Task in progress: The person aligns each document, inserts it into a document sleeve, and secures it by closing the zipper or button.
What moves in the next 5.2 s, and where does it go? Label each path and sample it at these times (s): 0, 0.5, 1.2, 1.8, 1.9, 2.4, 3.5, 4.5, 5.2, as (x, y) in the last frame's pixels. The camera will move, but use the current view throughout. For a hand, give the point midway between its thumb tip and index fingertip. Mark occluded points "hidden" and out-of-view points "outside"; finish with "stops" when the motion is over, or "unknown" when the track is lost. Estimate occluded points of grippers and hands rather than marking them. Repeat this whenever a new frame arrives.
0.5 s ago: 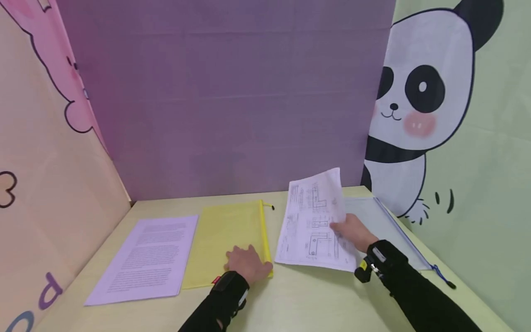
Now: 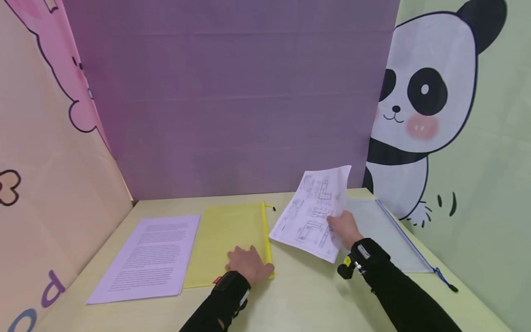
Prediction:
white sheet with technical drawings: (312, 212) (304, 223) (301, 234) (296, 234) (296, 236) (296, 237) (295, 233) (286, 237) (285, 234)
right hand: (331, 216) (319, 223) (312, 234) (306, 233) (307, 233) (310, 241) (312, 235) (304, 240) (308, 243)

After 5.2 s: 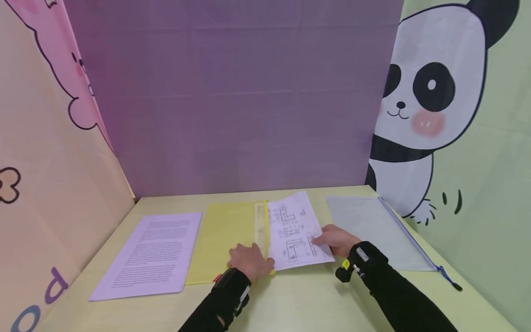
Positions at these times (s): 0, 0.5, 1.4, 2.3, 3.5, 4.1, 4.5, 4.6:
white sheet with technical drawings: (288, 232) (287, 232) (278, 234) (277, 235) (267, 235) stops
right hand: (310, 241) (311, 241) (302, 243) (312, 248) (300, 250) (301, 251) (297, 250) (296, 250)

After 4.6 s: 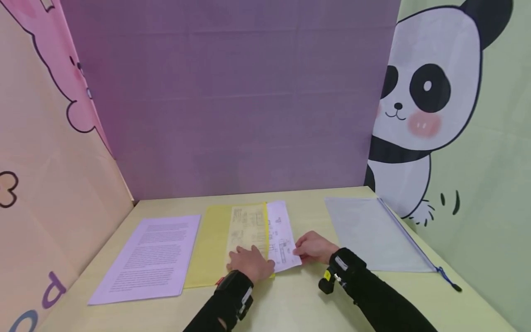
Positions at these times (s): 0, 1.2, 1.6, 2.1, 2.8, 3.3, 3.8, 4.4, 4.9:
white sheet with technical drawings: (261, 236) (253, 237) (252, 237) (248, 237) (244, 238) (243, 238) (237, 238) stops
right hand: (294, 252) (287, 253) (286, 252) (281, 250) (279, 253) (276, 253) (270, 254) stops

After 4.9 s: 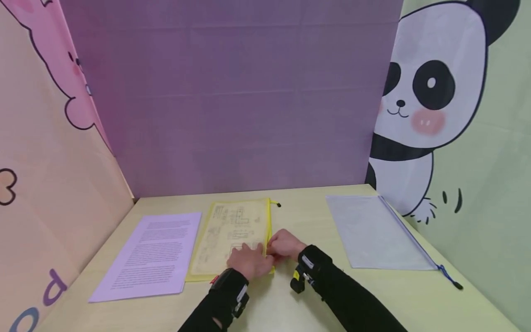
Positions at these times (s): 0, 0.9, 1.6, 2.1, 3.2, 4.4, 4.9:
white sheet with technical drawings: (235, 235) (239, 235) (256, 237) (261, 240) stops
yellow zippered document sleeve: (233, 237) (237, 236) (254, 238) (260, 241) stops
left hand: (268, 250) (268, 257) (262, 267) (257, 273) (255, 272) (259, 269) (267, 265)
right hand: (269, 254) (275, 255) (310, 239) (321, 233) (327, 235) (310, 244) (309, 244)

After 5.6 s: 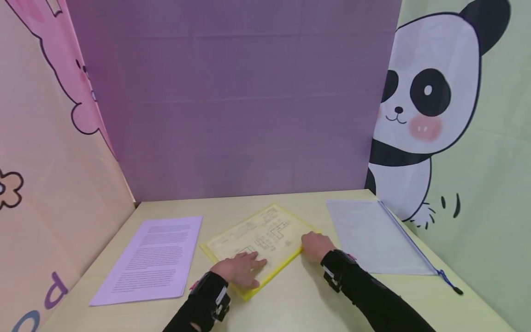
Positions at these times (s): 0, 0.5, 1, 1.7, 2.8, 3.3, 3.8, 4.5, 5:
right hand: (308, 249) (304, 254) (301, 249) (293, 257) (295, 248) (296, 247) (296, 244) (296, 254) (295, 253)

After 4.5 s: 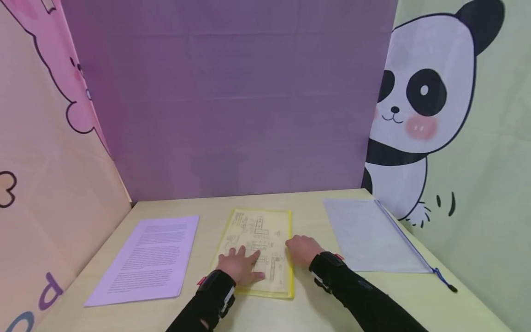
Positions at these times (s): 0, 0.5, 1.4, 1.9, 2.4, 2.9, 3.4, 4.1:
right hand: (294, 253) (293, 252) (292, 248) (294, 253) (294, 255) (296, 260) (295, 261) (300, 269)

